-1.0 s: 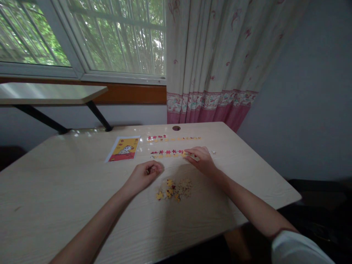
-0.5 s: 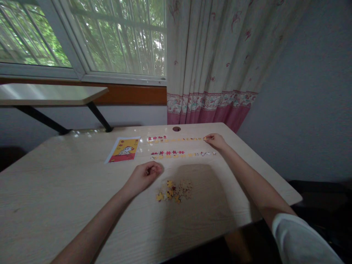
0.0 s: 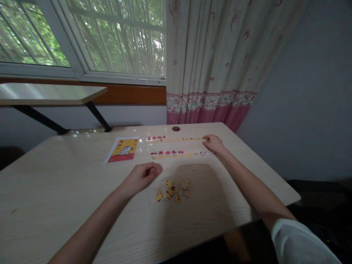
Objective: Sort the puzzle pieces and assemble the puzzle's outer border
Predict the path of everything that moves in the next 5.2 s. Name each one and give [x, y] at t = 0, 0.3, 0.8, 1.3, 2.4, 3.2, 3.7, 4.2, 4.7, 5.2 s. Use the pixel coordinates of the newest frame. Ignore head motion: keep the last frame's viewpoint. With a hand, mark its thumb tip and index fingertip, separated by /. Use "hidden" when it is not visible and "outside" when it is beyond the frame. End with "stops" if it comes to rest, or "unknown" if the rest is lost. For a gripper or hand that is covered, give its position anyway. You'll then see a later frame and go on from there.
plain yellow puzzle piece: [169, 183] [169, 183] [169, 183] [170, 179] [171, 170] [152, 161] [152, 164] stops
yellow edge puzzle piece: hidden hidden hidden hidden hidden [170, 184] [170, 183] [171, 174] [169, 165] [174, 163]
left hand: [159, 172]/[159, 175] [159, 181]/[162, 180] [166, 186]/[167, 185] [169, 181]/[168, 184] [166, 172]/[167, 173] [149, 163]/[149, 163] [148, 165]/[150, 163] [159, 168]/[161, 166] [167, 167]/[165, 169] [171, 170]/[171, 171]
right hand: [203, 142]/[203, 138] [183, 165]/[180, 163] [173, 185]/[170, 182] [173, 181]/[173, 179] [175, 169]/[176, 170] [174, 186]/[171, 181] [173, 186]/[172, 180] [174, 176]/[173, 174] [175, 167]/[174, 167] [179, 164]/[178, 164]

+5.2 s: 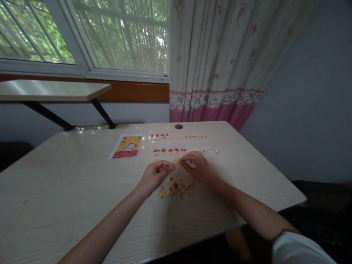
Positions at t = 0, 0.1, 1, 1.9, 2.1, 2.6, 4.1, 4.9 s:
yellow edge puzzle piece: [177, 161] [184, 154] [168, 160] [165, 160] stops
yellow puzzle piece with red tip: [162, 193] [162, 193] [162, 193] [165, 195] [165, 195] [166, 190] [184, 158] [177, 162]
left hand: [174, 168]/[174, 168] [173, 167]/[173, 169] [166, 180]/[165, 183] [162, 196]/[165, 193] [162, 199]/[166, 195] [165, 190]/[161, 193] [157, 185]/[159, 186] [157, 185]/[159, 187]
right hand: [181, 162]/[180, 162] [188, 155]/[187, 156] [171, 160]/[171, 160] [175, 184]/[173, 183] [175, 186]/[173, 185] [172, 190]/[170, 189] [190, 160]/[188, 160] [181, 162]/[181, 163]

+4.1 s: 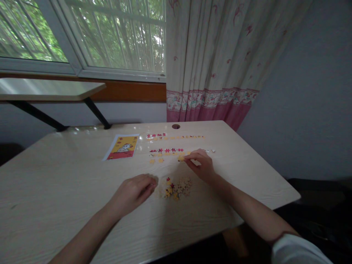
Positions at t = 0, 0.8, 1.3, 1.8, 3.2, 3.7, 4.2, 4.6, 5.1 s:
yellow edge puzzle piece: [161, 160] [161, 160] [161, 160] [161, 160] [159, 177] [163, 178] [185, 152] [188, 149] [209, 137]
yellow puzzle piece with red tip: [181, 158] [174, 163] [170, 160] hidden [169, 160] stops
left hand: [153, 186]/[155, 187] [153, 186]/[155, 188] [154, 186]/[155, 188] [154, 186]/[155, 188] [157, 180]/[158, 182] [161, 179]/[159, 185] [153, 178]/[156, 175] [150, 181]/[153, 180] [150, 181]/[152, 181]
right hand: [186, 160]/[185, 160] [178, 162]/[178, 163] [174, 158]/[173, 158] [165, 160]/[165, 160] [161, 179]/[160, 179] [168, 179]/[168, 178] [189, 152]/[187, 153] [193, 148]/[191, 149] [212, 137]/[211, 138]

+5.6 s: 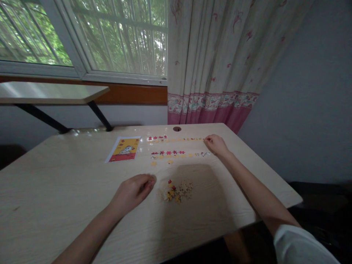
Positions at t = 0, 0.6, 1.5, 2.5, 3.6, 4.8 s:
yellow edge puzzle piece: hidden hidden [166, 189] [184, 156] [166, 184] [171, 170]
left hand: [152, 183]/[154, 184] [159, 193]/[161, 186] [162, 192]/[162, 195] [154, 186]/[155, 186] [163, 186]/[162, 190] [162, 183]/[161, 186]
right hand: [207, 140]/[205, 141] [173, 184]/[167, 178] [172, 186]/[170, 184] [186, 158]/[186, 158] [171, 182]/[169, 182] [175, 175]/[174, 168]

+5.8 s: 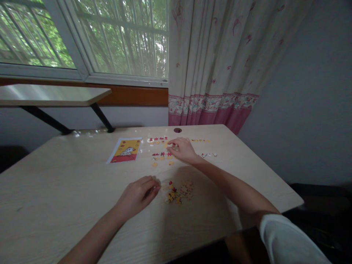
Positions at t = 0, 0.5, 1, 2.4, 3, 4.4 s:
yellow edge puzzle piece: [208, 141] [208, 141] [208, 141] [190, 138] [157, 145] [159, 146]
yellow edge puzzle piece: [169, 145] [151, 146] stops
right hand: [168, 148]/[168, 144] [155, 146]/[155, 145] [168, 141]/[167, 141] [192, 139]/[191, 136] [158, 145]/[158, 145] [185, 158]/[184, 158]

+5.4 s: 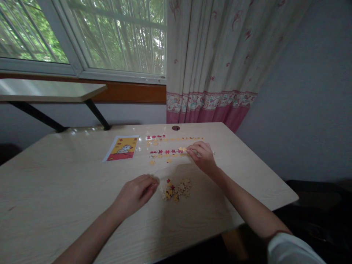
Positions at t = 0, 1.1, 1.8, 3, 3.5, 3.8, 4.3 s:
yellow patterned puzzle piece: [183, 150] [160, 163] stops
small yellow puzzle piece: hidden hidden [162, 179] [181, 154] [177, 161] stops
right hand: [188, 150]/[186, 151] [175, 169]/[174, 169] [167, 179]/[167, 177] [185, 153]/[184, 153] [180, 162]/[178, 162] [174, 182]/[167, 183] [173, 183]/[171, 183]

